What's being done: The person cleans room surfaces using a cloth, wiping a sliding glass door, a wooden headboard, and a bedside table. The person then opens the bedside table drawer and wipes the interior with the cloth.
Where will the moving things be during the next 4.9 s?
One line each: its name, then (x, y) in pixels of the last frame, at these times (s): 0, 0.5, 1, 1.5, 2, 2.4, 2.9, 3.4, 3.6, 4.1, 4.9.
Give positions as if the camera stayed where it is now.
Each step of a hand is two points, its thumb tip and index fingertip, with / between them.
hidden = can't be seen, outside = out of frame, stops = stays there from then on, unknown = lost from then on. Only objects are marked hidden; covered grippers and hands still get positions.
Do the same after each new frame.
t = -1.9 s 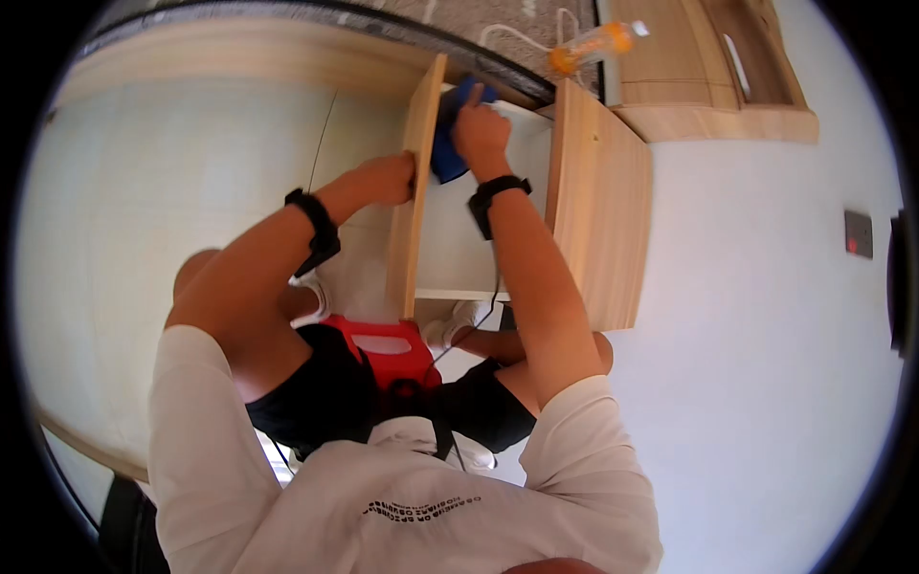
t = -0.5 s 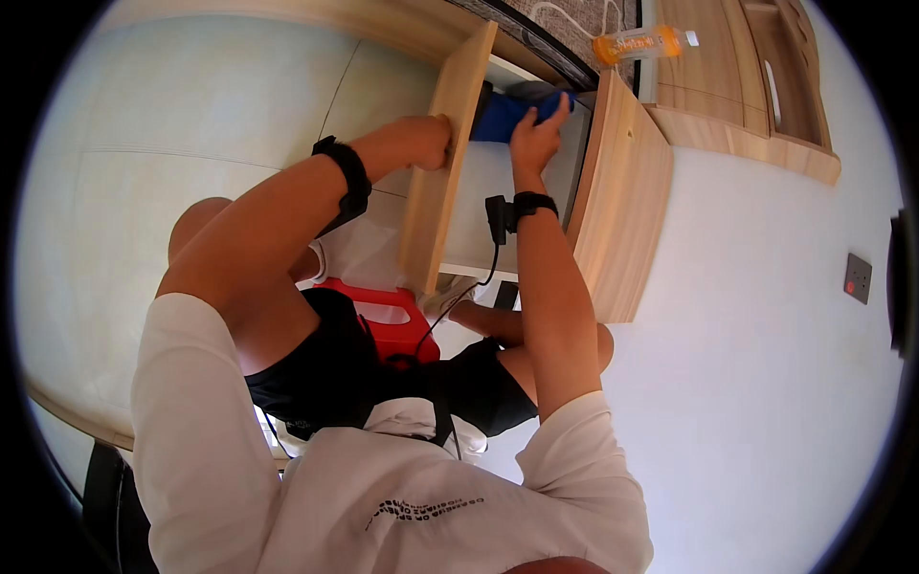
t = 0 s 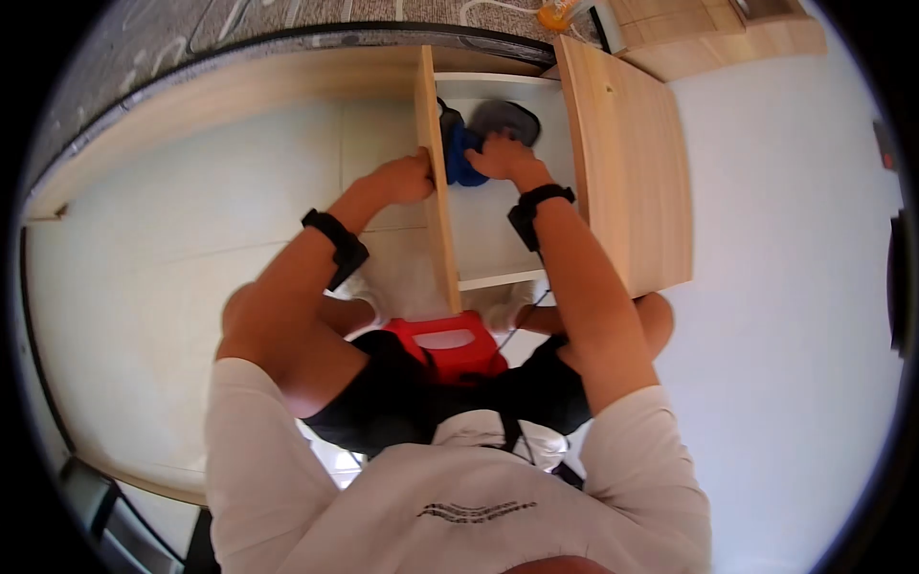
blue and grey cleaning cloth: (481, 139) (484, 123) (493, 125) (502, 190) (684, 206) (643, 239) (633, 212) (608, 236) (593, 209) (501, 184) (466, 184)
left hand: (434, 183)/(424, 162) (433, 177)/(429, 156) (433, 178)/(427, 156) (437, 167)/(422, 152) (437, 166)/(418, 141) (439, 166)/(423, 145) (446, 173)/(429, 148) (446, 174)/(434, 148) (442, 172)/(429, 147) (438, 170)/(420, 151) (434, 165)/(428, 154)
right hand: (466, 159)/(495, 142) (460, 137)/(498, 106) (489, 152)/(491, 130) (493, 177)/(498, 161) (822, 207)/(820, 194) (622, 231)/(618, 194) (651, 179)/(668, 155) (612, 208)/(626, 170) (611, 161)/(624, 133) (497, 142)/(488, 116) (437, 144)/(452, 125)

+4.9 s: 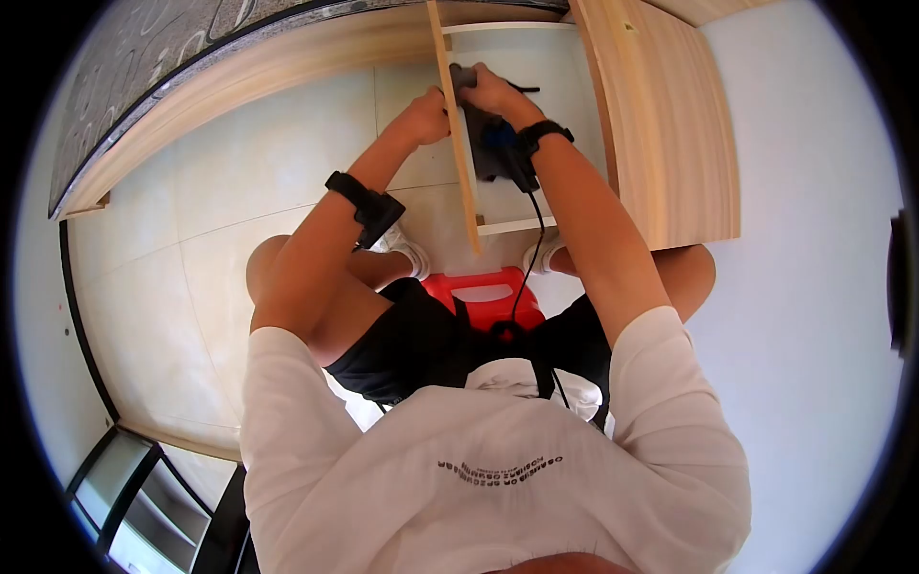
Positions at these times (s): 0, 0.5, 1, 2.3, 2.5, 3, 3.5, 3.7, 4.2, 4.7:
blue and grey cleaning cloth: (488, 132) (496, 162) (507, 182) (507, 172) (511, 177) (514, 130) (516, 126) (517, 132) (518, 130) (515, 124)
left hand: (451, 112)/(445, 102) (451, 110)/(444, 99) (455, 102)/(439, 104) (451, 92)/(440, 103) stops
right hand: (454, 93)/(471, 74) (464, 115)/(475, 99) (477, 190)/(479, 162) (480, 161)/(478, 135) (489, 183)/(481, 165) (484, 130)/(468, 118) (500, 139)/(475, 132) (510, 142)/(476, 137) (509, 137)/(472, 135) (497, 136)/(470, 134)

